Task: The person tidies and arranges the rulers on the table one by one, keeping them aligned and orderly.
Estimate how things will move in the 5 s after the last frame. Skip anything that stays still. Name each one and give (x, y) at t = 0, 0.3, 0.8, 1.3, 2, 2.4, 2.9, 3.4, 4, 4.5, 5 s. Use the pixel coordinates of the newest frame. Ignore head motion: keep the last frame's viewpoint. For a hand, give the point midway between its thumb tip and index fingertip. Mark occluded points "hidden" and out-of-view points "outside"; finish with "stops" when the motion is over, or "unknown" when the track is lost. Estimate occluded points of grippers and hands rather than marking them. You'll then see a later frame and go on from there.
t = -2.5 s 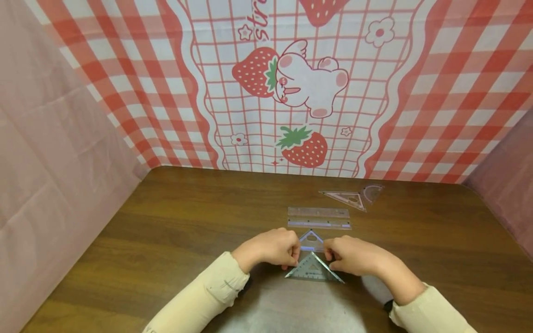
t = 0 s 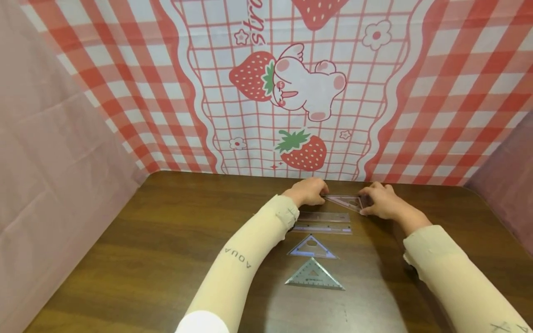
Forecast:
pink transparent set square: (350, 202) (348, 202) (347, 204) (346, 205) (347, 205) (346, 205) (344, 205) (340, 213) (334, 220) (331, 228) (326, 236)
left hand: (332, 195) (329, 197) (326, 199) (325, 201) (325, 202) (324, 202) (321, 203) (317, 210) (311, 219) (307, 230) (301, 239)
right hand: (363, 202) (361, 203) (359, 204) (358, 203) (360, 199) (360, 199) (358, 200) (354, 205) (349, 212) (345, 221) (340, 227)

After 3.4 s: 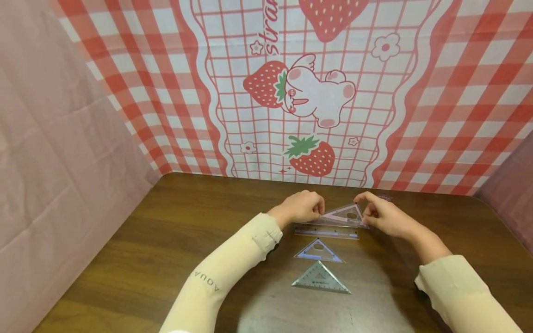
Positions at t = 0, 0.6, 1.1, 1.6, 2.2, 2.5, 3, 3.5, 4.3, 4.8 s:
pink transparent set square: (347, 216) (342, 224) (338, 231) (334, 238) (329, 253) (328, 263) (328, 279) (328, 295) (327, 304) (326, 304)
left hand: (324, 214) (319, 223) (314, 233) (309, 241) (305, 258) (304, 268) (302, 285) (301, 299) (299, 306) (297, 308)
right hand: (361, 209) (357, 217) (352, 225) (347, 231) (344, 245) (342, 254) (341, 269) (342, 281) (341, 293) (338, 295)

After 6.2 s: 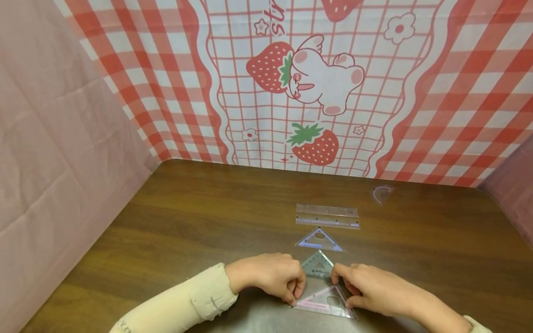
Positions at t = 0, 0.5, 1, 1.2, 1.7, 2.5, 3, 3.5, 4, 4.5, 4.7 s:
left hand: (299, 301) (300, 300) (303, 295) (305, 285) (313, 259) (340, 221) (359, 207) (371, 204) (380, 203) (381, 207) (382, 207)
right hand: (342, 293) (341, 290) (342, 285) (346, 276) (359, 253) (381, 214) (389, 197) (389, 190) (388, 189) (383, 191) (384, 193)

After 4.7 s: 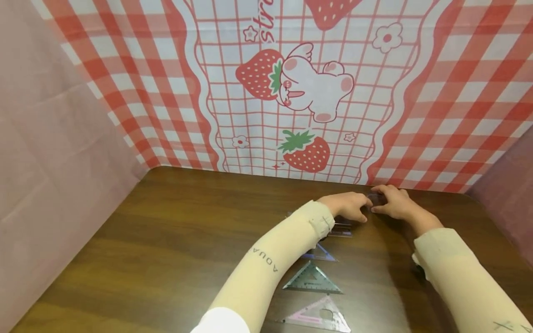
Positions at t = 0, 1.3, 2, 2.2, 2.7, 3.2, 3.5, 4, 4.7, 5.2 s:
purple transparent protractor: (375, 200) (369, 214) (368, 216) (369, 216) (368, 215) (368, 215) (365, 216) (362, 218) (357, 224) (351, 228)
left hand: (373, 214) (365, 212) (364, 214) (363, 213) (360, 211) (358, 210) (355, 211) (351, 212) (347, 217) (342, 221)
right hand: (375, 199) (373, 213) (381, 211) (381, 211) (380, 209) (379, 209) (377, 210) (373, 212) (370, 217) (363, 219)

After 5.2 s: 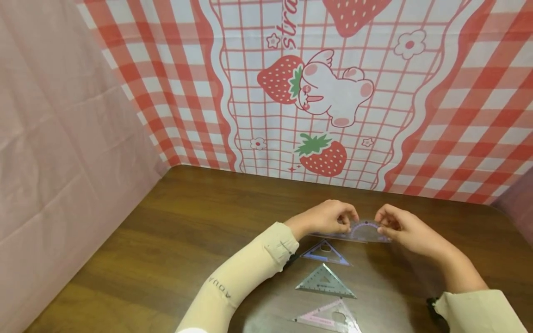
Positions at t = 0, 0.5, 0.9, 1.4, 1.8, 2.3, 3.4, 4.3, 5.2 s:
purple transparent protractor: (367, 232) (361, 237) (356, 241) (352, 246) (349, 252) (344, 261) (335, 280) (328, 296) (325, 322)
left hand: (357, 225) (351, 230) (347, 233) (342, 239) (340, 244) (335, 253) (325, 271) (319, 287) (317, 309)
right hand: (380, 225) (373, 230) (369, 233) (364, 241) (362, 246) (358, 255) (350, 275) (344, 291) (344, 315)

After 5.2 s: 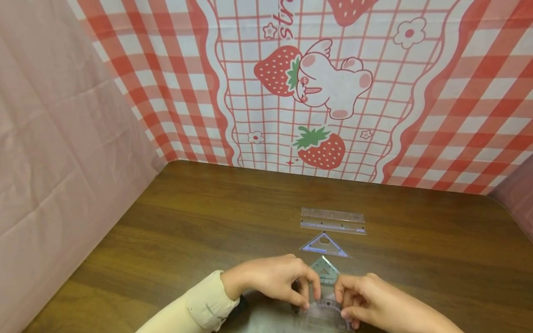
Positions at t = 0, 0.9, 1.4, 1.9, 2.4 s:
purple transparent protractor: (325, 314) (322, 328) (320, 330) stops
left hand: (317, 302) (313, 320) (311, 321) (308, 323) (305, 323)
right hand: (344, 307) (341, 325) (339, 326) stops

